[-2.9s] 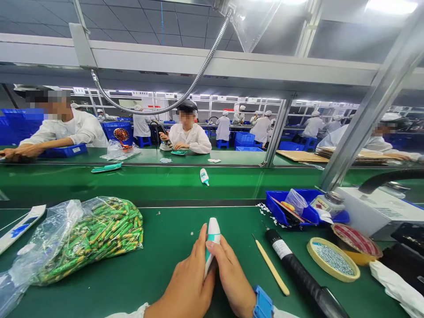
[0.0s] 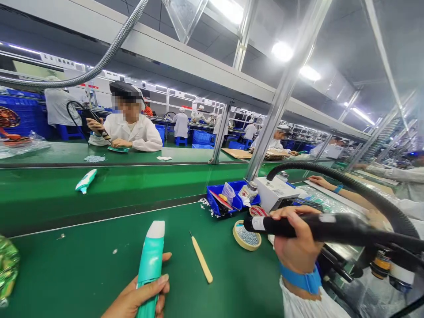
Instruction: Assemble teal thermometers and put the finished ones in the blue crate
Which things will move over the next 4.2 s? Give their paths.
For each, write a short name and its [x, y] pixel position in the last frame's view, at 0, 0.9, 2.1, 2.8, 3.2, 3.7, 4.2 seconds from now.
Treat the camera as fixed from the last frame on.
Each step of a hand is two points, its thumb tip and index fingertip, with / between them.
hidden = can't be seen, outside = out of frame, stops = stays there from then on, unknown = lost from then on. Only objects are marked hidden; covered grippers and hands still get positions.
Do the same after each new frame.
teal and white thermometer: [151, 269] [145, 284] [146, 282] [145, 283] [146, 285] [148, 287] [147, 289]
black electric screwdriver: [311, 228] [242, 286] outside outside outside outside outside
left hand: [174, 271]/[167, 257] [168, 276]/[164, 270] [169, 279]/[163, 268] [169, 275]/[164, 269] [155, 254]/[164, 273] [154, 253]/[167, 277] [154, 254]/[164, 285]
right hand: [287, 212]/[298, 211] [246, 259]/[249, 251] [261, 299]/[260, 278] [248, 307]/[251, 285] [243, 296]/[246, 276] [216, 302]/[222, 277] [199, 315]/[209, 290]

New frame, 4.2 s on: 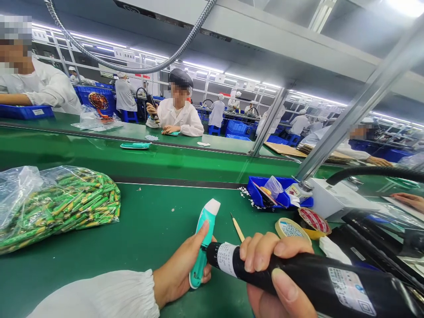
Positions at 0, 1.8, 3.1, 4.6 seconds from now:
teal and white thermometer: [203, 243] hidden [195, 236] [195, 232]
black electric screwdriver: [308, 279] [400, 252] [328, 280] hidden
right hand: [282, 274]/[288, 260] [356, 216]/[375, 224] [341, 266]/[329, 261] unknown

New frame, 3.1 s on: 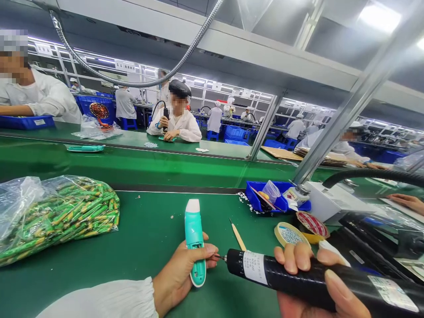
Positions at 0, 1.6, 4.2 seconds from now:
teal and white thermometer: [195, 243] [194, 238] [92, 158]
left hand: [215, 245]/[208, 236] [212, 236]/[207, 237] unknown

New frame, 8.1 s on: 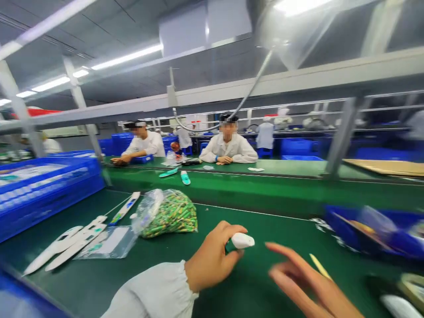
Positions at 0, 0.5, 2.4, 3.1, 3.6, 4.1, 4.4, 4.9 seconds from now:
teal and white thermometer: [238, 241] [228, 232] [253, 211] [251, 214] [249, 224] [248, 234] [237, 221] [240, 230]
handful of green batteries: hidden hidden [231, 230] [131, 195] hidden hidden hidden hidden
left hand: [238, 253]/[249, 233] [230, 238]/[242, 218] [240, 235]/[236, 226] [134, 178]/[136, 179] [164, 186]/[165, 182] [236, 239]/[242, 229] [241, 228]/[238, 227] [257, 230]/[250, 241]
right hand: [271, 268]/[266, 248] [246, 238]/[242, 229] [270, 210]/[264, 219] [267, 213]/[263, 223] unknown

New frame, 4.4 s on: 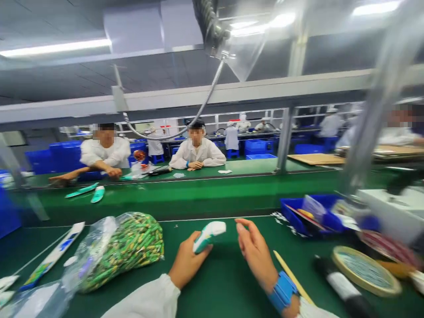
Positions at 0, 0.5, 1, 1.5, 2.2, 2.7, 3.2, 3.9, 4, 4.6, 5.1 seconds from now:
black electric screwdriver: [346, 290] [346, 290] outside [340, 268] [323, 274] [343, 287] [343, 303] outside outside outside outside
teal and white thermometer: [207, 237] [209, 249] [238, 276] [241, 281] [241, 283] [243, 283] [236, 278] [234, 277] [234, 277] [241, 284] [241, 284]
left hand: [211, 244]/[209, 243] [226, 246]/[221, 258] [230, 249]/[254, 271] [229, 252]/[253, 280] [229, 253]/[252, 285] [241, 257]/[256, 278] [255, 279]/[249, 272] [252, 277]/[246, 276] [252, 278]/[246, 276] [263, 291]/[255, 284] [262, 291]/[254, 283]
right hand: [239, 223]/[234, 223] outside/[380, 299] [416, 308]/[412, 256] [416, 303]/[304, 230] outside/[285, 248] outside/[305, 249] unknown

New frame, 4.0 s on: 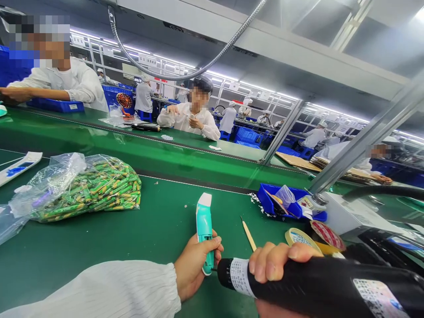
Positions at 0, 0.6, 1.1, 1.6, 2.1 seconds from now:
black electric screwdriver: [315, 287] [358, 317] [355, 314] outside outside
teal and white thermometer: [205, 233] [210, 239] [209, 239] [213, 243] [225, 249]
left hand: [221, 236]/[216, 234] [228, 247]/[222, 241] [227, 247]/[221, 240] [233, 252]/[225, 245] [253, 266]/[237, 255]
right hand: [336, 276]/[299, 261] [369, 302]/[352, 273] [347, 294]/[329, 280] [382, 312]/[366, 282] unknown

